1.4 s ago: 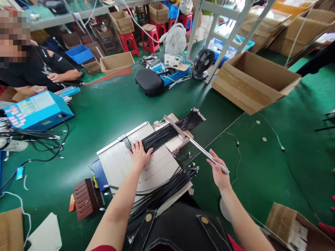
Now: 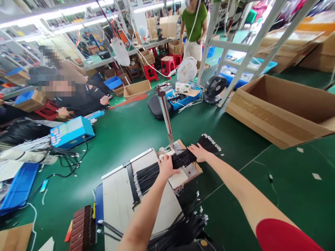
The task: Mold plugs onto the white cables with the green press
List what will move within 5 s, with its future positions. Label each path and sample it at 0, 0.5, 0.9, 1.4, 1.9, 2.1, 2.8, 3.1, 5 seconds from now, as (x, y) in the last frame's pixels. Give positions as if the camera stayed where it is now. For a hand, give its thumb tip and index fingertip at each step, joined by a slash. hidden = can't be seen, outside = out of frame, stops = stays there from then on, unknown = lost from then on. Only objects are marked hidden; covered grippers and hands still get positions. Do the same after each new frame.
black cable bundle: (179, 161) (186, 159) (188, 167) (226, 136) stops
black cable bundle: (175, 234) (175, 234) (175, 234) (175, 234) (166, 244) (167, 234) (164, 231) (162, 233) hidden
left hand: (178, 171)/(171, 156) (194, 168)/(187, 154) (193, 161)/(189, 157) (146, 193)/(144, 186) outside/(153, 233) outside/(154, 234) outside/(150, 230) outside/(150, 231) outside

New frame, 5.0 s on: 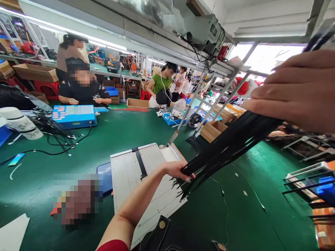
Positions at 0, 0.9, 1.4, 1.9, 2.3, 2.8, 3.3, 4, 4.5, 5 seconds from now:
black cable bundle: (241, 136) (223, 134) (186, 144) (179, 157) (180, 148) (178, 150) (175, 151) stops
left hand: (188, 187)/(191, 181) (202, 169)/(215, 172) (167, 162)/(168, 166) (146, 158)/(142, 156) (173, 182)/(166, 171) (155, 182)/(154, 172) (151, 181)/(148, 172) (158, 176)/(150, 167) (152, 175)/(146, 166) (151, 168)/(146, 161)
right hand: (290, 103)/(246, 111) (234, 119)/(225, 119) (204, 138)/(198, 138) (197, 148)/(193, 148) (173, 161)/(169, 157) (156, 166)/(155, 158) (152, 170)/(152, 159) (154, 169)/(154, 161) (148, 173)/(146, 165) (149, 169)/(147, 162)

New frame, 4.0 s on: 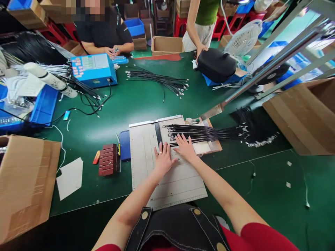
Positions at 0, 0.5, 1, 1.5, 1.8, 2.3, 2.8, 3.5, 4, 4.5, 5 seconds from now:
left hand: (177, 158)/(169, 145) (170, 155)/(164, 143) (169, 147)/(165, 137) (170, 148)/(165, 137) (174, 153)/(166, 141) (166, 149)/(161, 140) (175, 150)/(169, 140) (170, 139)/(164, 130) (174, 141)/(169, 132) (169, 138)/(165, 130) (168, 140)/(165, 131)
right hand: (173, 148)/(175, 138) (165, 151)/(165, 141) (167, 147)/(167, 138) (167, 146)/(166, 136) (175, 143)/(177, 133) (164, 147)/(164, 138) (172, 142)/(173, 133) (173, 135)/(175, 127) (173, 137)/(174, 129) (169, 139)/(170, 131) (169, 134)/(170, 127)

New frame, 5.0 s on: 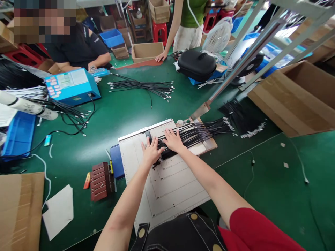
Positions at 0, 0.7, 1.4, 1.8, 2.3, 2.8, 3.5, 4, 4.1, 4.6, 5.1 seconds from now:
left hand: (161, 147)/(157, 138) (162, 149)/(157, 139) (161, 145)/(150, 130) (161, 147)/(154, 130) (157, 147)/(145, 131) (153, 141)/(137, 133) (158, 150)/(144, 137) (160, 149)/(147, 136) (159, 149)/(146, 137) (156, 147)/(140, 136) (160, 152)/(145, 139)
right hand: (161, 140)/(161, 133) (177, 139)/(179, 130) stops

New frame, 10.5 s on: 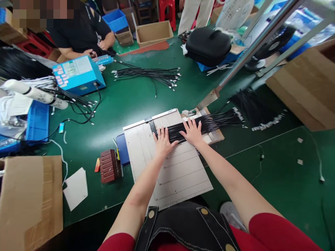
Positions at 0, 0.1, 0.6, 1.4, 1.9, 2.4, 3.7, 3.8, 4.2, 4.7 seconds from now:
black cable bundle: (200, 125) (198, 126) (199, 125) (199, 124) (200, 123) (191, 126) (203, 126) (207, 134) (231, 105) (257, 92)
metal guillotine cutter lever: (247, 56) (247, 56) (247, 56) (247, 56) (247, 56) (240, 63) (238, 66) stops
left hand: (177, 141)/(166, 128) (177, 140)/(166, 128) (174, 140)/(165, 128) (169, 139)/(162, 128) (169, 140)/(161, 129) (173, 138)/(164, 128) (200, 138)/(194, 127) (201, 141)/(198, 137) (240, 115)/(227, 107) (264, 92)/(243, 88)
right hand: (180, 131)/(183, 122) (180, 131)/(183, 122) (210, 129)/(205, 125) (253, 107)/(241, 103) (187, 129)/(187, 120) outside (214, 129)/(207, 118) (220, 127)/(213, 127) (234, 114)/(226, 114) (259, 106)/(256, 101)

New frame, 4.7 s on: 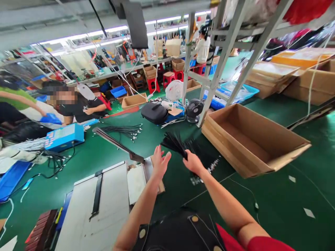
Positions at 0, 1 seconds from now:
right hand: (184, 160)/(183, 155) (123, 228)/(127, 215)

